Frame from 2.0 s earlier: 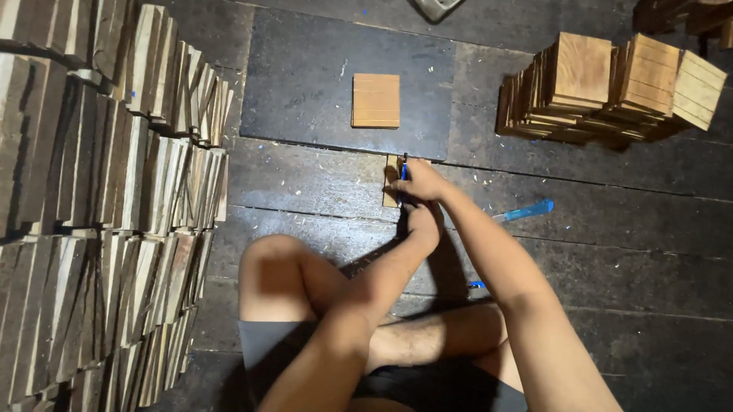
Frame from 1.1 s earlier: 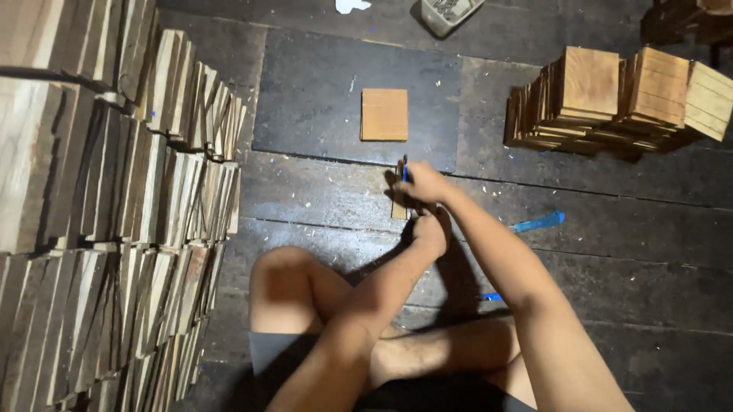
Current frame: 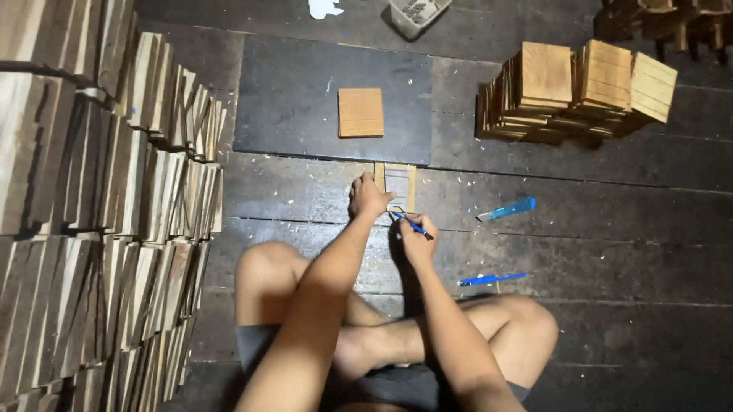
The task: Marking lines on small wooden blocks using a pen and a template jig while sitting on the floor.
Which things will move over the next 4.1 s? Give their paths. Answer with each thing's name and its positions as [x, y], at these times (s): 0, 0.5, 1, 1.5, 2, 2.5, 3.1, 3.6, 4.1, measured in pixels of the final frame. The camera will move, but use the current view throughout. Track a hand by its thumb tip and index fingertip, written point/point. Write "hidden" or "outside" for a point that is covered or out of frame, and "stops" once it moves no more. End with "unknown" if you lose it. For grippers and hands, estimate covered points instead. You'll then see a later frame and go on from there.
blue and black pen: [413, 225] [408, 228] [410, 226] [409, 227] [407, 226] [416, 174] [410, 165] [409, 164] [412, 141]
right hand: [404, 219]/[408, 222] [398, 218]/[405, 227] [401, 218]/[408, 226] [400, 218]/[405, 227] [401, 220]/[406, 227] [405, 168]/[409, 169] [398, 162]/[403, 163] [397, 162]/[402, 165] [399, 156]/[405, 153]

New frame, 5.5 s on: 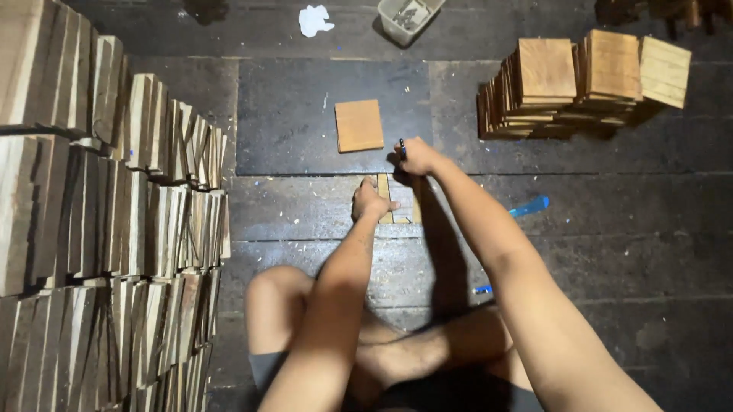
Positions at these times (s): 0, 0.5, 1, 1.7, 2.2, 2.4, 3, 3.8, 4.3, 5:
blue and black pen: [402, 150] [504, 291] [496, 258] [466, 252] [451, 284] [440, 292] [473, 274] [451, 252] [445, 219] [472, 213]
grey template jig: [401, 198] [409, 202] [430, 222] [442, 224] [442, 224] [442, 224] [442, 224] [442, 224] [437, 220] [453, 210]
yellowish wooden block with dark patch: [399, 199] [398, 202] [399, 199] [417, 236] [414, 286] [403, 292] [266, 364] [266, 137] stops
orange-brown wooden block: [359, 125] [359, 125] [359, 125] [359, 125] [359, 125] [359, 125] [359, 125] [359, 125] [357, 123] [391, 203]
left hand: [397, 206]/[375, 186] [421, 237]/[419, 223] [418, 206]/[375, 180] [412, 218]/[389, 204] [441, 299]/[390, 245] [424, 311]/[393, 256] [297, 369]/[245, 322] [289, 140]/[251, 120] [383, 134]/[347, 108] [408, 227]/[386, 194]
right hand: [399, 164]/[401, 163] [482, 271]/[484, 272] [483, 244]/[482, 237] [447, 247]/[444, 237] [423, 280]/[423, 294] [414, 291]/[410, 292] [452, 262]/[440, 260] [440, 261]/[445, 244] [440, 239]/[446, 211] [445, 223]/[464, 224]

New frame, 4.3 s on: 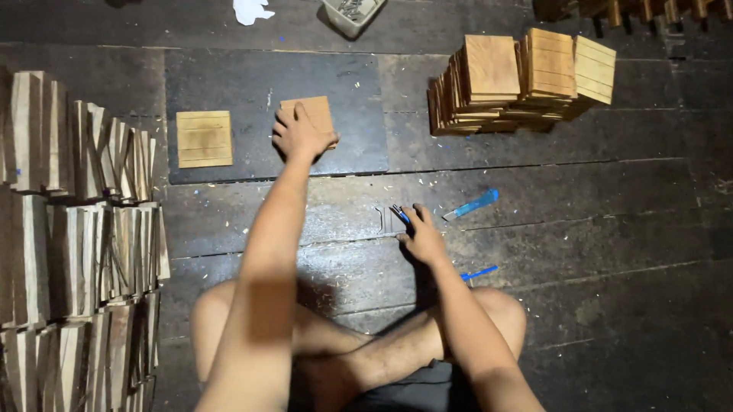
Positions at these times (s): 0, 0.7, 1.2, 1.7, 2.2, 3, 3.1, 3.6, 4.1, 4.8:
blue and black pen: [403, 217] [429, 210] [400, 208] [355, 199] [359, 205] [402, 201] [399, 203] [393, 210] [376, 219] [376, 202]
grey template jig: [395, 219] [411, 208] [385, 208] [350, 200] stops
orange-brown wooden block: [308, 121] [349, 204] stops
left hand: [336, 133]/[297, 105] [367, 227]/[342, 195] [351, 227]/[338, 200] [342, 230]/[331, 197] [343, 228]/[343, 202] [355, 217]/[343, 194] [356, 217]/[346, 191] [359, 218]/[350, 193] [359, 217]/[348, 190] [356, 210]/[349, 192]
right hand: [399, 237]/[404, 209] [404, 222]/[422, 221] [379, 225]/[401, 221] [339, 218]/[361, 197] [347, 218]/[357, 212] [397, 193]/[390, 191] [397, 194]/[387, 191] [382, 200]/[382, 203] [367, 211]/[368, 208] [369, 198]/[374, 202]

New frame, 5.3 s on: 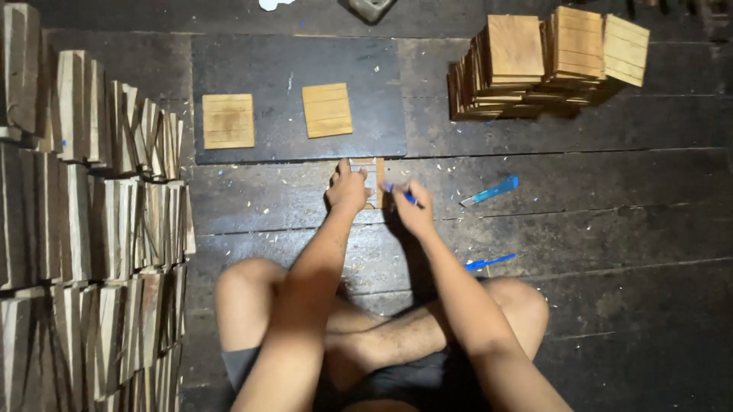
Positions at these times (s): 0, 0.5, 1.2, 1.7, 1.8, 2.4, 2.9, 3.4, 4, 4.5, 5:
blue and black pen: [407, 196] [395, 176] [398, 216] [398, 171] [374, 163] [340, 153] [345, 163] [346, 152] [392, 227] [375, 218] [376, 221]
orange-brown wooden block: [364, 183] [363, 182] [368, 180] [359, 185] [354, 183] [352, 186] [349, 193] [352, 193] [366, 183] [360, 179] [360, 181]
left hand: [371, 189]/[364, 171] [371, 190]/[365, 173] [373, 191]/[365, 171] [396, 196]/[375, 173] [394, 187]/[378, 171] [400, 201]/[386, 167] [388, 187]/[384, 183] [380, 191]/[386, 194] [363, 185]/[340, 168] [361, 189]/[333, 165] [360, 190]/[333, 166]
right hand: [394, 189]/[399, 193] [387, 170]/[391, 173] [390, 213]/[397, 216] [381, 170]/[390, 168] [359, 171]/[367, 167] [334, 170]/[338, 164] [342, 181]/[343, 176] [338, 157]/[343, 153] [378, 221]/[385, 221] [364, 211]/[372, 219] [366, 211]/[375, 219]

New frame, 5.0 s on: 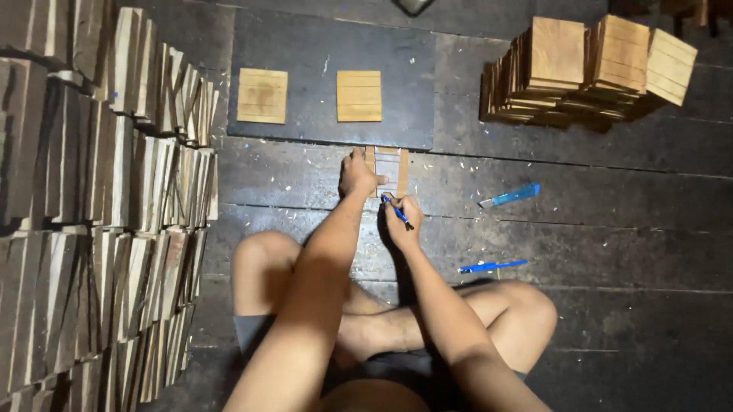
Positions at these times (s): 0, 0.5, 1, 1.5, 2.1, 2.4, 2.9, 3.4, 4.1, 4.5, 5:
blue and black pen: [399, 213] [397, 209] [405, 157] [405, 144] [401, 130] [399, 134] [406, 124] [398, 129] [454, 212] [506, 238] [492, 225]
grey template jig: [387, 171] [385, 168] [383, 170] [383, 173] [383, 170] [384, 170] [385, 168] [384, 170] [387, 169] [442, 217] [442, 217]
left hand: [386, 182]/[361, 154] [383, 180]/[362, 154] [382, 182]/[361, 156] [378, 177]/[360, 153] [380, 181]/[360, 153] [381, 180]/[361, 154] [383, 180]/[361, 153] [384, 179]/[362, 152] [388, 179]/[367, 151] [421, 198]/[403, 176] [400, 205]/[389, 172]
right hand: [390, 203]/[398, 211] [392, 202]/[398, 211] [396, 158]/[400, 159] [394, 142]/[400, 143] [395, 140]/[397, 139] [386, 137]/[390, 139] [397, 137]/[401, 135] [386, 136]/[393, 135] [439, 195]/[444, 200] [492, 218]/[495, 229] [482, 210]/[483, 214]

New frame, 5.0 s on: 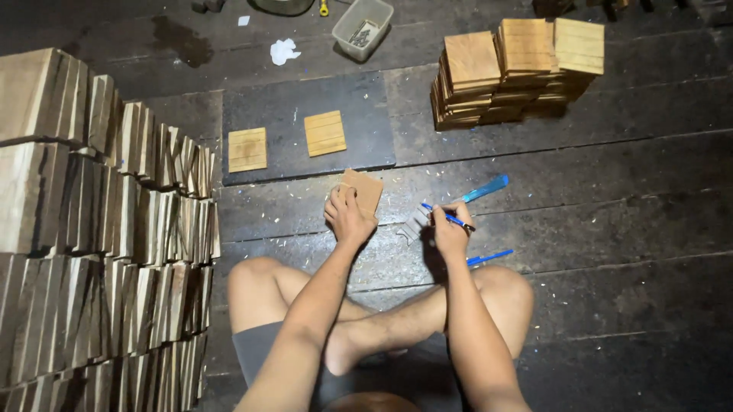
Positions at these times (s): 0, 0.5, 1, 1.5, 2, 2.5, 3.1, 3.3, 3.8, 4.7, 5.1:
blue and black pen: [450, 219] [448, 219] [452, 226] [425, 216] [424, 206] [418, 207] [374, 187] [355, 179] [357, 189] [371, 201] [365, 207]
grey template jig: [415, 225] [415, 225] [415, 225] [411, 221] [410, 215] [405, 217] [362, 197] [349, 186] [352, 190] stops
orange-brown wooden block: [360, 195] [324, 208] [244, 172] [234, 160] stops
golden yellow wooden block: [324, 133] [324, 133] [324, 133] [324, 133] [332, 170] [352, 198] [352, 193] [350, 195] stops
left hand: [371, 219]/[354, 192] [342, 237]/[314, 212] [273, 187]/[227, 168] [296, 153]/[268, 139] [352, 186]/[330, 169] [356, 222]/[350, 199] [349, 221]/[338, 194] [350, 219]/[338, 194] [349, 220]/[345, 199] stops
right hand: [437, 207]/[440, 210] [433, 209]/[438, 211] [446, 209]/[448, 205] [400, 224]/[430, 210] [407, 219]/[427, 202] [402, 220]/[419, 201] [358, 205]/[373, 181] [340, 198]/[355, 172] [342, 202]/[362, 186] [365, 219]/[367, 193] [362, 218]/[362, 194]

